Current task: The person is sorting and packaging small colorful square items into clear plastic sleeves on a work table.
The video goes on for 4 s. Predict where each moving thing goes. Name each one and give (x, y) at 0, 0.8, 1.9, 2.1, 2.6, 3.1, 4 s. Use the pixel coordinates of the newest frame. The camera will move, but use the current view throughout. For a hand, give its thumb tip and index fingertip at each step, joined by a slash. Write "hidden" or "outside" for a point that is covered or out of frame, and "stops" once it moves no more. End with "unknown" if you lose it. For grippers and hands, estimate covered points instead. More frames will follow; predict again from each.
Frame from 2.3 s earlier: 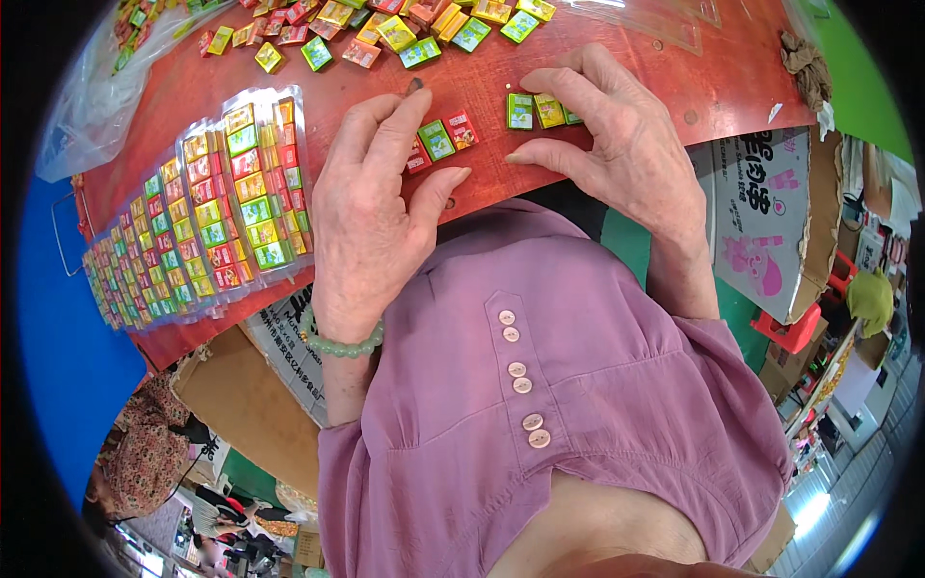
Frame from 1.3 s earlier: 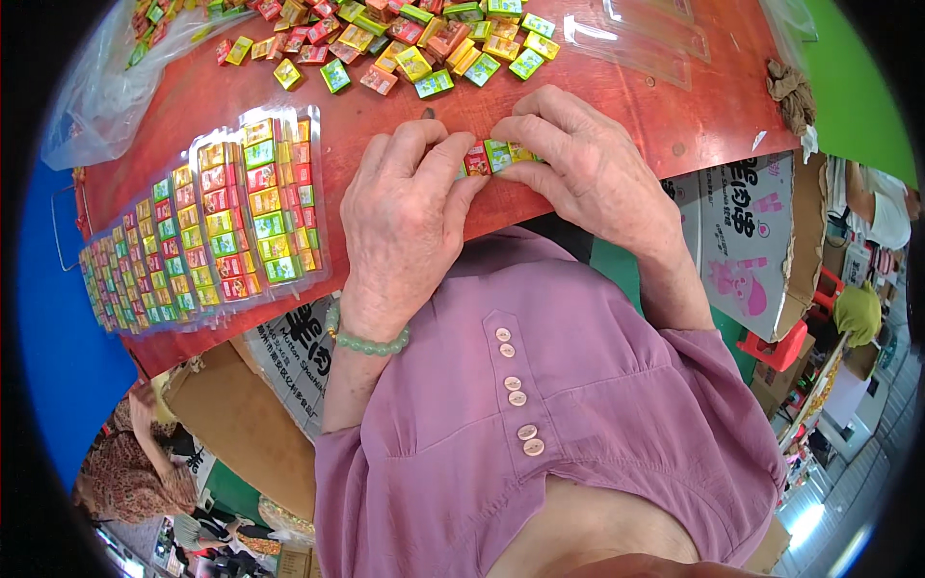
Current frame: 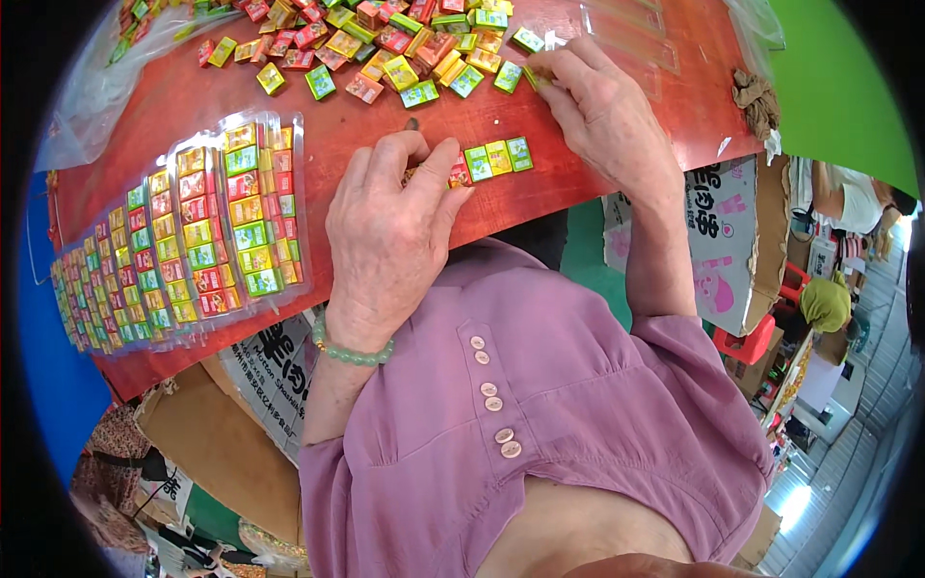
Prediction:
clear plastic sleeve: (632, 72) (632, 72) (632, 72) (632, 72) (627, 71) (610, 63) (595, 138)
red candy box: (458, 172) (458, 175) (592, 63) (586, 62) (592, 61) (587, 60) hidden
green candy box: (478, 163) (476, 164) (608, 67) (601, 65) (609, 66) (604, 65) (595, 134)
yellow candy box: (499, 158) (497, 157) (622, 72) (614, 70) (624, 71) (618, 70) (610, 133)
green candy box: (519, 153) (517, 152) (639, 78) (631, 75) (639, 75) (633, 74) (623, 133)
yellow candy box: (536, 77) (536, 148) (654, 88) (644, 83) (652, 84) hidden hidden
left hand: (457, 193)/(450, 149) (460, 195)/(453, 148) (587, 77)/(592, 55) (586, 75)/(588, 53) (571, 93)/(581, 44) (562, 121)/(567, 60) (565, 154)/(570, 112)
right hand: (541, 83)/(533, 60) (537, 167)/(522, 127) (621, 89)/(623, 64) (615, 86)/(615, 58) (617, 99)/(629, 63) (597, 136)/(630, 71) (614, 170)/(625, 122)

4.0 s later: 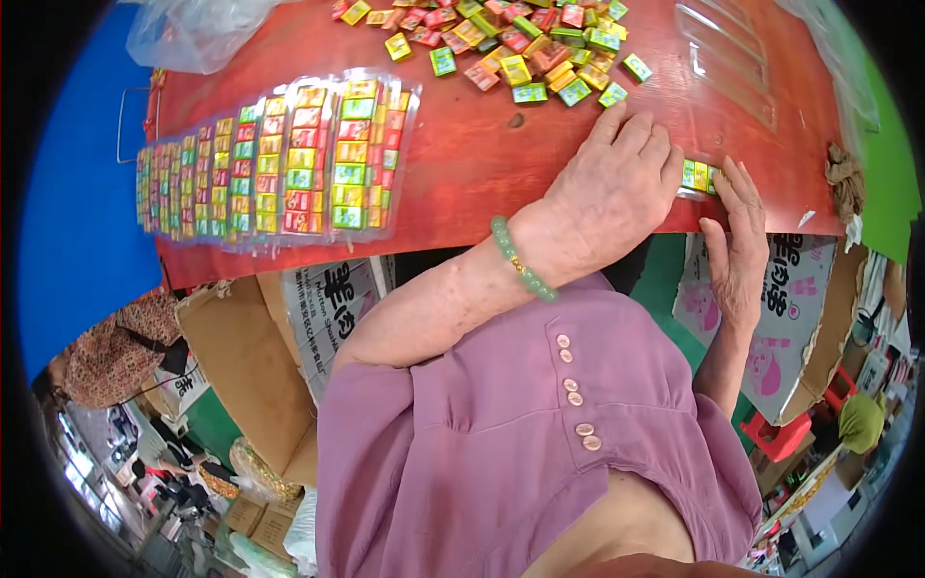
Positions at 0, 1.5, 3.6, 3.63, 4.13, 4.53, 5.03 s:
clear plastic sleeve: (685, 176) (356, 146) (345, 153) stops
green candy box: hidden hidden (673, 145) (681, 146) (694, 162) (690, 165) (686, 165)
left hand: (655, 185)/(668, 146) (402, 200)/(352, 151) (512, 153)/(528, 122) (515, 152)/(529, 123) (512, 178)/(514, 136) (532, 173)/(506, 135) (551, 163)/(538, 118)
right hand: (699, 215)/(718, 170) (364, 81)/(372, 68) (683, 149)/(678, 135) (688, 150)/(684, 137) (698, 165)/(706, 148) (685, 169)/(695, 164) (691, 179)/(706, 163)

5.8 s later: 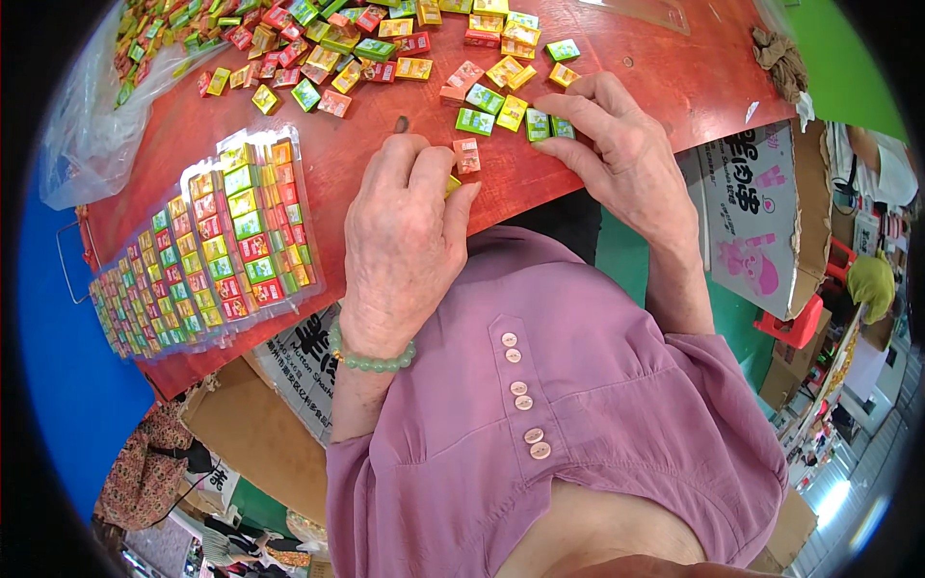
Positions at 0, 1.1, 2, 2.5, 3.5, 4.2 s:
yellow candy box: (452, 185) hidden hidden (406, 169) (428, 166) (426, 165)
pink candy box: (467, 155) (479, 149) hidden hidden (440, 159) (439, 159)
green candy box: (476, 123) (476, 123) (466, 126) (455, 157) (474, 160) (474, 162)
yellow candy box: (512, 113) (512, 113) (500, 148) (492, 147) stops
green candy box: (562, 129) (558, 128) hidden hidden (589, 113) (611, 100)
left hand: (459, 189)/(444, 160) (483, 171)/(465, 136) (469, 151)/(454, 107) (453, 176)/(441, 140) (485, 180)/(471, 133) (486, 176)/(471, 132)
right hand: (548, 142)/(547, 105) (521, 135)/(534, 87) (503, 168)/(487, 112) (502, 173)/(489, 122) (578, 132)/(575, 91) (572, 104)/(596, 79)

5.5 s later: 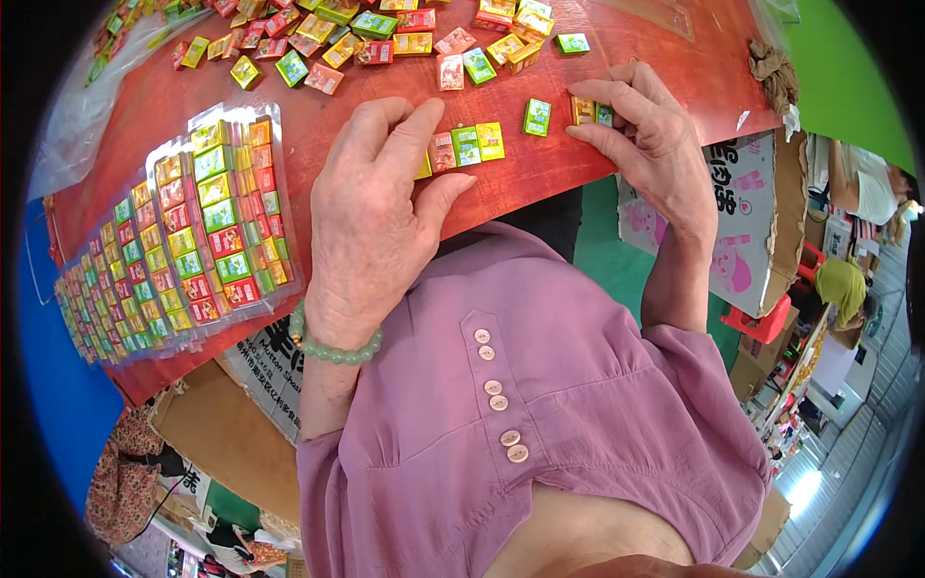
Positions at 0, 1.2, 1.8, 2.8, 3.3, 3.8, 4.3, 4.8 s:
clear plastic sleeve: (649, 13) (649, 13) (649, 13) outside (654, 3) (654, 2) (660, 5) (664, 5)
pink candy box: (442, 152) hidden hidden outside outside hidden hidden hidden
green candy box: (467, 146) hidden hidden outside hidden hidden hidden hidden
yellow candy box: (490, 140) (572, 64) outside (645, 5) hidden hidden hidden hidden
green candy box: (538, 117) (594, 77) (637, 5) (655, 11) hidden hidden hidden hidden
left hand: (456, 180)/(436, 104) (545, 83)/(546, 49) (607, 8)/outside (597, 6)/outside outside (607, 3)/outside (606, 4)/outside (607, 4)/outside
right hand: (576, 135)/(575, 89) (583, 104)/(592, 64) (635, 17)/outside (633, 54)/(655, 15) (615, 44)/outside (599, 44)/outside (596, 45)/outside (604, 38)/outside

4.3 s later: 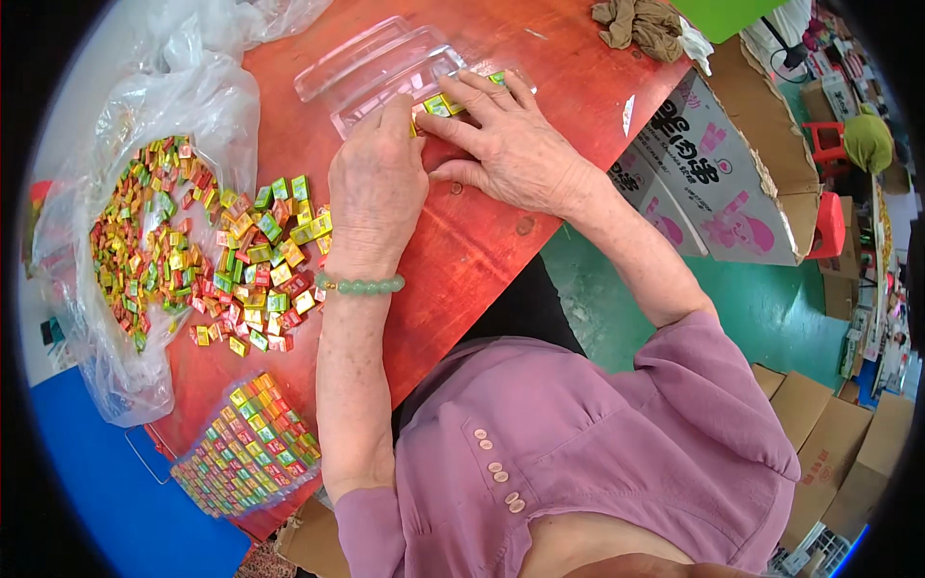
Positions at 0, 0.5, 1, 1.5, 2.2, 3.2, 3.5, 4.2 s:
clear plastic sleeve: (439, 108) (442, 104) (444, 101) (442, 103) (442, 178) (402, 278) (321, 415) (308, 416)
left hand: (416, 136)/(407, 118) (419, 134)/(410, 125) (426, 129)/(416, 116) (420, 155)/(412, 109) (449, 193)/(444, 164) (420, 336)/(385, 302) (373, 430)/(331, 407) (380, 431)/(340, 408)
right hand: (439, 175)/(418, 114) (441, 162)/(436, 102) (440, 163)/(435, 100) unknown

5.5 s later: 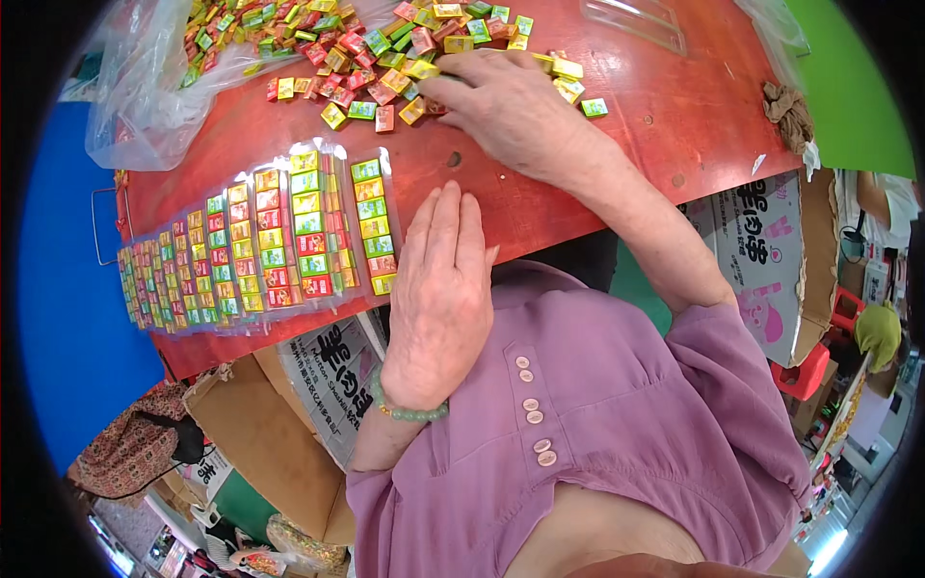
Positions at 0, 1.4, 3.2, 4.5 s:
green candy box: hidden (553, 149) hidden (487, 177)
orange candy box: hidden (579, 132) (522, 176) (587, 177)
left hand: (487, 254)/(466, 198) (545, 175)/(541, 138) (515, 194)/(504, 165) (529, 200)/(523, 147)
right hand: (445, 116)/(425, 87) (579, 136)/(580, 115) (506, 124)/(500, 109) (606, 127)/(608, 107)

